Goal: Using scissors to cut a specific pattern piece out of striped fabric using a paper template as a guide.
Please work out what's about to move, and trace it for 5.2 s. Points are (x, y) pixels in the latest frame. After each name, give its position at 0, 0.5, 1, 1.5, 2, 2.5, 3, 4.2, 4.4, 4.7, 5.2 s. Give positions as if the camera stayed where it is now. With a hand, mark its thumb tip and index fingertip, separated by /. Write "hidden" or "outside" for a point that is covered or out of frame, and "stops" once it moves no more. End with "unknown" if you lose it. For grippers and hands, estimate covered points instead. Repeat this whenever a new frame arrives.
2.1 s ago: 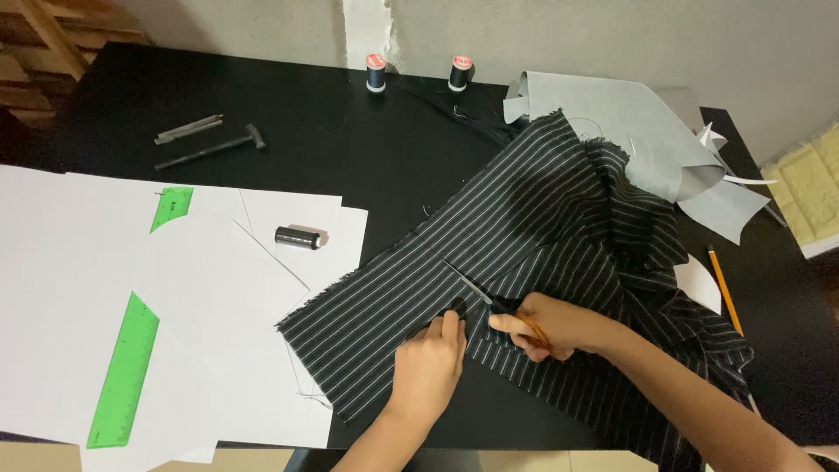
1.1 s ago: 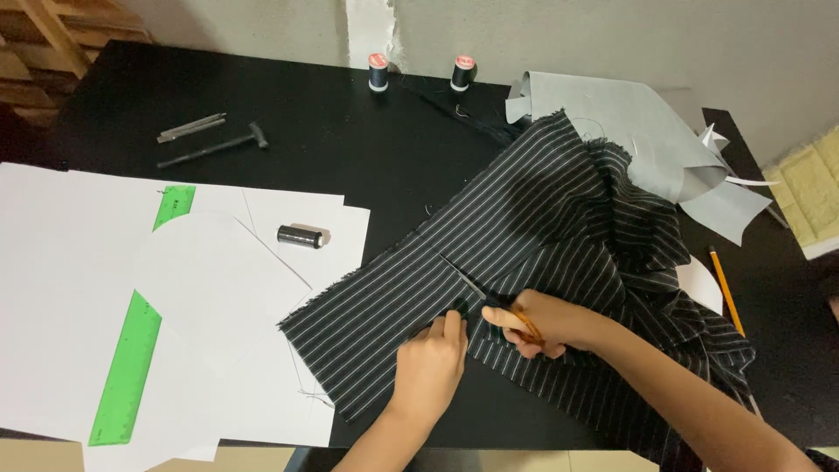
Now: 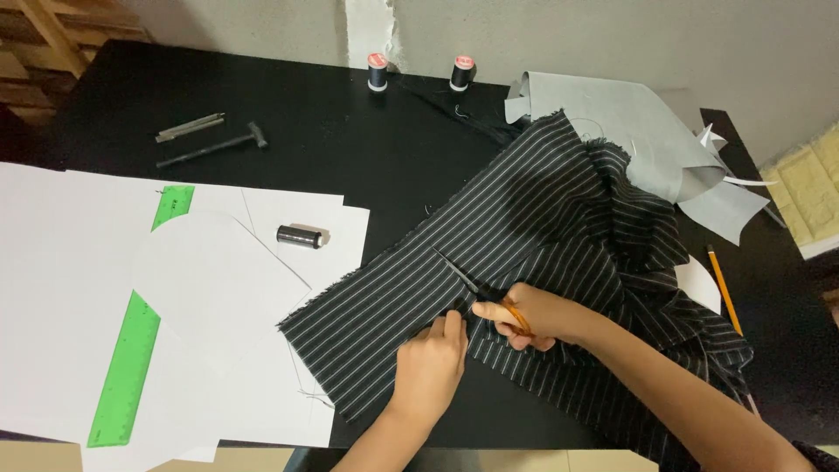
orange-handled scissors: (489, 295) (488, 292) (480, 280) (476, 278) (469, 275) (462, 269) (461, 268) (453, 266) (450, 268) (474, 295) (576, 370)
left hand: (462, 328)/(454, 336) (462, 326)/(454, 338) (462, 323)/(453, 339) (463, 323)/(453, 338) (462, 323)/(453, 338) (461, 323)/(453, 340) (461, 323)/(452, 339) (461, 324)/(451, 341) (462, 327)/(452, 337) (462, 329)/(453, 334) (481, 369)/(475, 359)
right hand: (468, 309)/(515, 338) (469, 302)/(510, 336) (463, 289)/(504, 323) (470, 299)/(498, 320) (450, 287)/(496, 316) (444, 270)/(483, 309) (441, 275)/(486, 305) (432, 275)/(477, 296) (431, 275)/(475, 306) (453, 307)/(491, 347) (562, 388)/(552, 411)

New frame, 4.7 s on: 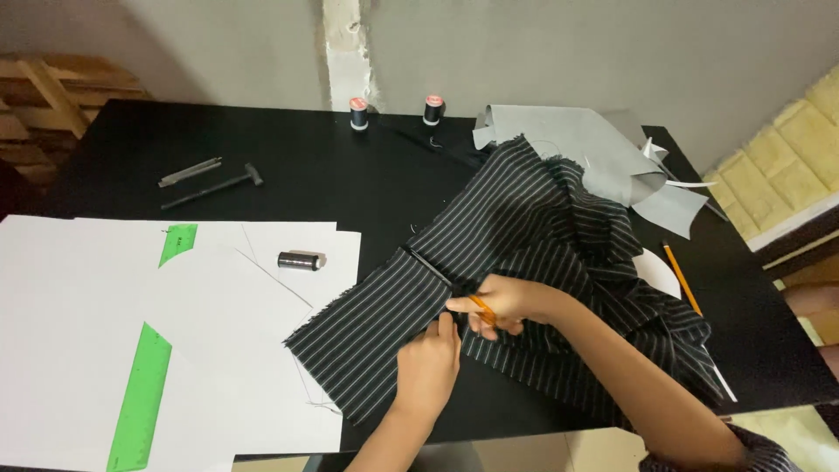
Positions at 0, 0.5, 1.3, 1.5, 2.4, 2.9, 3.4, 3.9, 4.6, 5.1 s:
orange-handled scissors: (461, 291) (550, 340) (312, 337) (322, 344) (325, 345) (326, 343) (329, 344) (328, 357) (460, 384) (574, 323)
large black striped fabric: (557, 262) (557, 262) (557, 262) (557, 262) (569, 282) (640, 213) (716, 87) (567, 155) stops
small striped fabric rectangle: (370, 334) (370, 334) (370, 334) (370, 334) (370, 334) (370, 334) (370, 334) (370, 334) (370, 334) (391, 322)
left hand: (454, 329)/(447, 334) (474, 354)/(467, 348) (333, 327)/(369, 335) (338, 335)/(372, 337) (343, 331)/(376, 337) (343, 331)/(375, 337) (346, 330)/(375, 337) (357, 339)/(373, 342) (480, 375)/(489, 402) (414, 373)/(411, 331)
right hand: (444, 303)/(481, 335) (544, 361)/(539, 386) (657, 280)/(661, 258) (641, 259)/(685, 229) (569, 255)/(587, 264) (724, 134)/(723, 109) outside (628, 155)/(639, 136) (479, 372)/(439, 368) (582, 311)/(555, 310)

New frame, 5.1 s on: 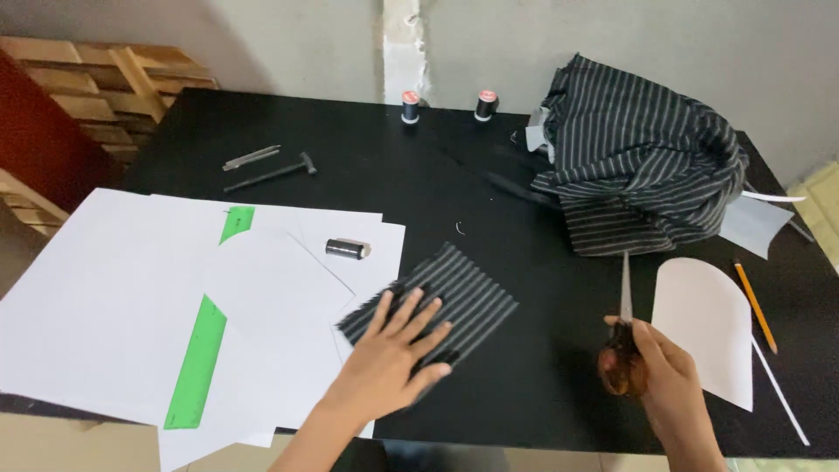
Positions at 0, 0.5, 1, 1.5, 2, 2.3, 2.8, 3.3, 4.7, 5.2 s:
orange-handled scissors: (624, 336) (617, 330) (599, 329) (577, 344) stops
small striped fabric rectangle: (430, 315) (466, 304) (477, 309) (489, 241) stops
white arch-shaped paper template: (273, 291) (273, 291) (273, 291) (273, 291) (266, 302) (233, 300) (197, 250) (482, 290) (473, 313) (471, 315)
left hand: (452, 368)/(451, 325) (535, 315)/(504, 277) (523, 292)/(516, 250) (487, 357)/(470, 303) (303, 312)/(272, 290) (255, 279)/(187, 263) (145, 253)/(139, 251) (414, 286)/(412, 264) (443, 340)/(429, 302) (448, 342)/(432, 306)
right hand: (636, 323)/(605, 319) (633, 322)/(605, 313) (614, 323)/(601, 313) (601, 330)/(598, 323) (658, 354)/(746, 359) (666, 366)/(753, 357) (707, 342)/(729, 315) (499, 280)/(507, 285) (482, 305)/(510, 248) (481, 302)/(504, 260)

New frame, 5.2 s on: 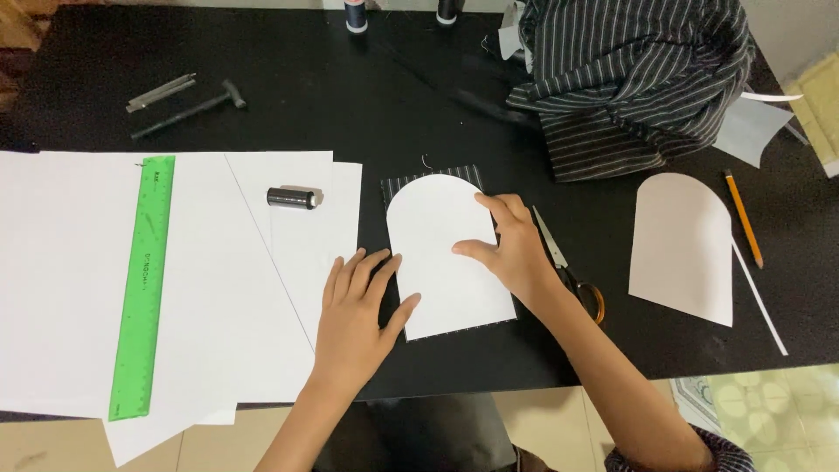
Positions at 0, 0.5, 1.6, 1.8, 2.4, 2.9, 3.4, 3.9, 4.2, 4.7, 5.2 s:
left hand: (419, 299)/(399, 259) (408, 232)/(403, 189) (421, 229)/(414, 188) (419, 227)/(413, 188) (379, 203)/(385, 165) (390, 198)/(372, 175) (409, 209)/(392, 177) (399, 197)/(394, 187) (415, 195)/(388, 188) (413, 227)/(400, 235) (425, 202)/(408, 178)

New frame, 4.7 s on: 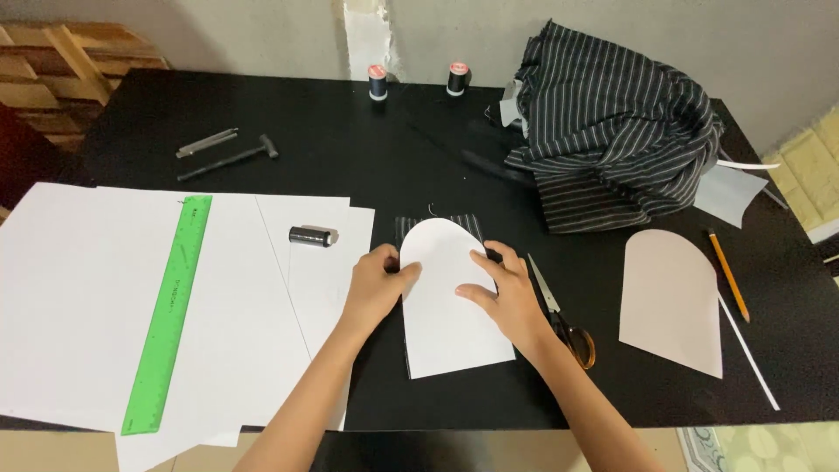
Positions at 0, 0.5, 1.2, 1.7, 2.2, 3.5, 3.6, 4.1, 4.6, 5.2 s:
small striped fabric rectangle: (461, 224) (458, 221) (458, 221) (459, 209) (460, 199) (465, 198) (466, 199) stops
white arch-shaped paper template: (454, 299) (452, 299) (452, 301) (451, 295) (449, 286) (442, 269) stops
left hand: (417, 267)/(404, 273) (428, 244)/(414, 223) (416, 241)/(415, 222) (419, 237)/(416, 216) (418, 233)/(405, 209) (387, 301)/(367, 278) (406, 297)/(402, 263) (439, 325)/(451, 294) (439, 334)/(443, 280) (439, 335)/(432, 283)
right hand: (456, 292)/(472, 255) (457, 291)/(473, 254) (455, 289)/(484, 239) (463, 274)/(498, 231) (486, 217)/(470, 227) (478, 226)/(487, 240) (477, 224)/(489, 239) (458, 263)/(465, 216) (464, 265)/(465, 224) (465, 264)/(462, 225)

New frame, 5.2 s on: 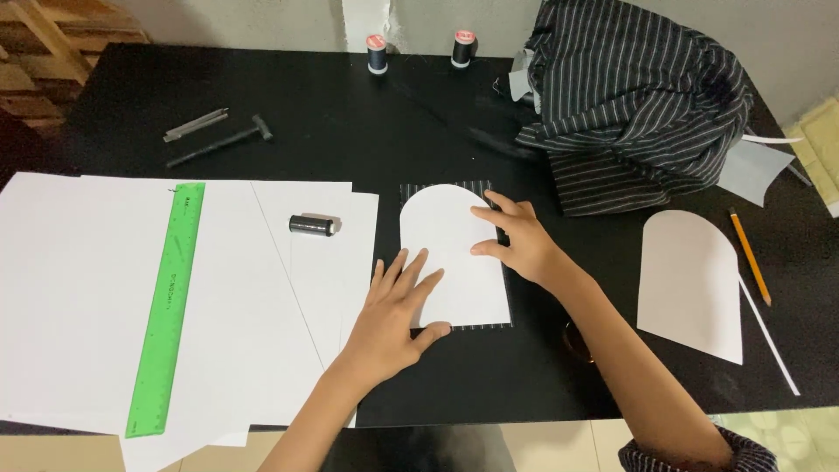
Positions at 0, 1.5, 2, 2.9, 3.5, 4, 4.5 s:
left hand: (451, 329)/(443, 273) (449, 326)/(441, 275) (448, 327)/(413, 249) (450, 330)/(398, 248) (455, 326)/(414, 249) (451, 318)/(426, 251) (451, 317)/(426, 252)
right hand: (475, 251)/(471, 209) (477, 253)/(474, 211) (477, 253)/(474, 211) (480, 253)/(481, 212) (481, 253)/(483, 211) (493, 240)/(490, 209) (493, 242)/(489, 210)

